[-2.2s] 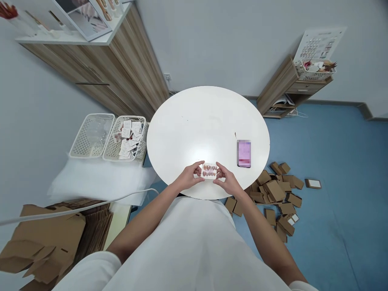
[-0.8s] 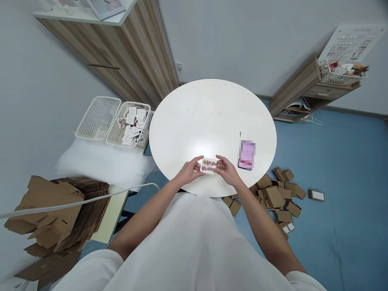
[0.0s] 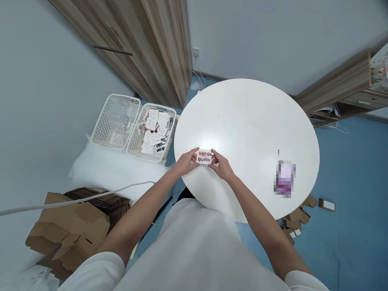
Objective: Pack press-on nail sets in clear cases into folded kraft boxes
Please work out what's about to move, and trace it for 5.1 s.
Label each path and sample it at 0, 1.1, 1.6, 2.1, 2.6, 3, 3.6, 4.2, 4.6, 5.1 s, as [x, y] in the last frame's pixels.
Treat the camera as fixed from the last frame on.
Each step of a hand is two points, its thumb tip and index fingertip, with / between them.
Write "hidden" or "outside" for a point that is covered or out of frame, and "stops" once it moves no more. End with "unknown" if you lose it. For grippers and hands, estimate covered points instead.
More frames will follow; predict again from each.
press-on nail set on white card: [205, 157] [186, 136] [186, 137] [188, 140] stops
clear hinged plastic case: hidden hidden hidden hidden hidden hidden hidden hidden [127, 135] [116, 131]
left hand: [199, 164]/[200, 148] [181, 141]/[183, 131] [182, 147]/[179, 134] [183, 152]/[183, 138] [181, 155]/[180, 142] [166, 171]/[165, 163] [105, 154]/[101, 148] [123, 135]/[124, 133] [124, 136]/[124, 134] [106, 131]/[107, 127]
right hand: [210, 165]/[211, 149] [188, 145]/[192, 133] [190, 147]/[195, 136] [190, 154]/[196, 142] [194, 158]/[199, 148] [193, 168]/[193, 162] [136, 144]/[130, 140] [126, 137]/[128, 132] [126, 137]/[131, 130] [122, 129]/[126, 123]

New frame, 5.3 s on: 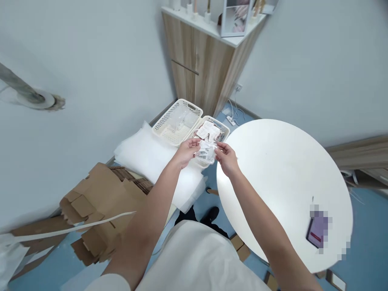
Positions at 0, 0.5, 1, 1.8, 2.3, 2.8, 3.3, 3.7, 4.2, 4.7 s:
clear hinged plastic case: [207, 150] [277, 227] [298, 236] [297, 231] [311, 242] [315, 250] [312, 244] [311, 245] [310, 243] [305, 232]
left hand: [202, 147]/[201, 142] [275, 228]/[268, 212] [295, 239]/[287, 233] [297, 227]/[293, 221] [307, 261]/[307, 221] [310, 262]/[314, 234] [312, 262]/[307, 224] [312, 262]/[309, 229] [310, 260]/[305, 227] [295, 235]/[287, 228]
right hand: [216, 149]/[217, 144] [295, 230]/[286, 222] [315, 250]/[309, 240] [313, 239]/[307, 222] [322, 248]/[315, 236] [315, 269]/[321, 243] [314, 263]/[317, 244] [314, 265]/[316, 245] [326, 242]/[314, 233] [320, 233]/[313, 225]

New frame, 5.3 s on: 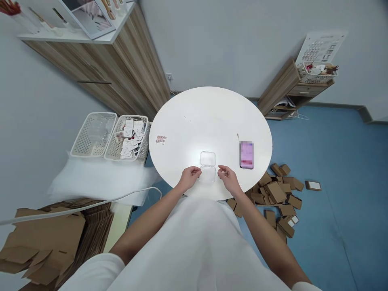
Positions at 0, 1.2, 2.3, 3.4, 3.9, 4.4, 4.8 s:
press-on nail set on white card: [161, 139] [161, 139] [161, 139] [161, 139] [163, 141] [162, 142] [172, 147]
left hand: [201, 173]/[201, 173] [201, 171]/[202, 169] [198, 179]/[199, 171] [154, 143]/[155, 136] [158, 145]/[159, 139] [157, 146]/[160, 136] [166, 152]/[169, 142]
right hand: [219, 172]/[218, 167] [215, 177]/[215, 169] [214, 186]/[218, 177] [166, 147]/[168, 138] [166, 146]/[168, 136] [166, 147]/[168, 138] [175, 154]/[177, 141]

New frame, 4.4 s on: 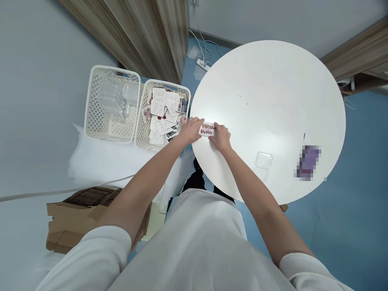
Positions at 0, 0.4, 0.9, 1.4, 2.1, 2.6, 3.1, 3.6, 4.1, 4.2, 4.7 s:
press-on nail set on white card: [207, 129] [228, 145] [261, 187] [261, 175] [259, 173] [260, 174] [259, 173] [270, 182] [282, 188] [284, 190] [286, 189]
clear hinged plastic case: [262, 167] [262, 167] [262, 167] [262, 167] [262, 167] [262, 167] [262, 167] [273, 175] [285, 181] [286, 182] [286, 187]
left hand: [201, 135]/[205, 121] [220, 151]/[225, 136] [254, 193]/[260, 179] [256, 182]/[261, 169] [253, 180]/[259, 168] [253, 181]/[254, 164] [253, 179]/[252, 169] [267, 182]/[261, 175] [278, 190]/[271, 182] [279, 190]/[272, 182] [278, 187]/[272, 180]
right hand: [211, 137]/[214, 124] [231, 154]/[237, 137] [263, 195]/[268, 180] [263, 183]/[266, 170] [261, 181]/[264, 168] [265, 182]/[268, 168] [268, 178]/[264, 167] [282, 186]/[278, 174] [300, 181]/[291, 172] [301, 182]/[294, 171] [306, 185]/[298, 179]

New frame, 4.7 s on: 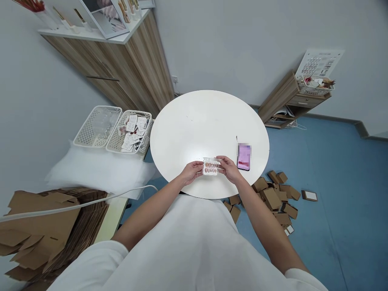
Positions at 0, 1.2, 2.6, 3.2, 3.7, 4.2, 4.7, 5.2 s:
press-on nail set on white card: [211, 168] [214, 170] [214, 171] [198, 159] [166, 144] [163, 141] stops
clear hinged plastic case: [211, 167] [214, 169] [214, 171] [198, 159] [167, 144] [163, 141] stops
left hand: [204, 167]/[203, 165] [209, 173]/[207, 170] [209, 182]/[211, 164] [193, 167]/[193, 152] [163, 150]/[160, 139] [159, 147]/[159, 138] [157, 146]/[158, 139] [155, 149]/[154, 140]
right hand: [220, 161]/[217, 159] [220, 173]/[221, 169] [220, 184]/[221, 164] [201, 169]/[205, 152] [169, 151]/[174, 139] [166, 148]/[170, 137] [166, 146]/[169, 138] [168, 151]/[172, 142]

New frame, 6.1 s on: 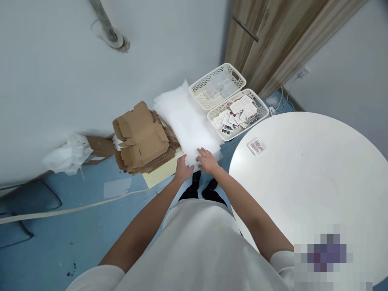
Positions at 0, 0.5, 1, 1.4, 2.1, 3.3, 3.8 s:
white foam wrap sheet: [188, 125] [188, 124] [186, 127] [187, 133] [242, 163] [282, 190] [281, 189]
left hand: [193, 166]/[186, 154] [188, 162]/[185, 154] [182, 153]/[182, 149] [185, 163]/[187, 156] [232, 172]/[228, 157] [264, 216]/[274, 206] [257, 205]/[270, 194]
right hand: [200, 166]/[198, 161] [195, 162]/[191, 160] [190, 170]/[190, 160] [210, 149]/[211, 144] [280, 210]/[280, 200] [268, 229]/[281, 219] [268, 224]/[280, 216]

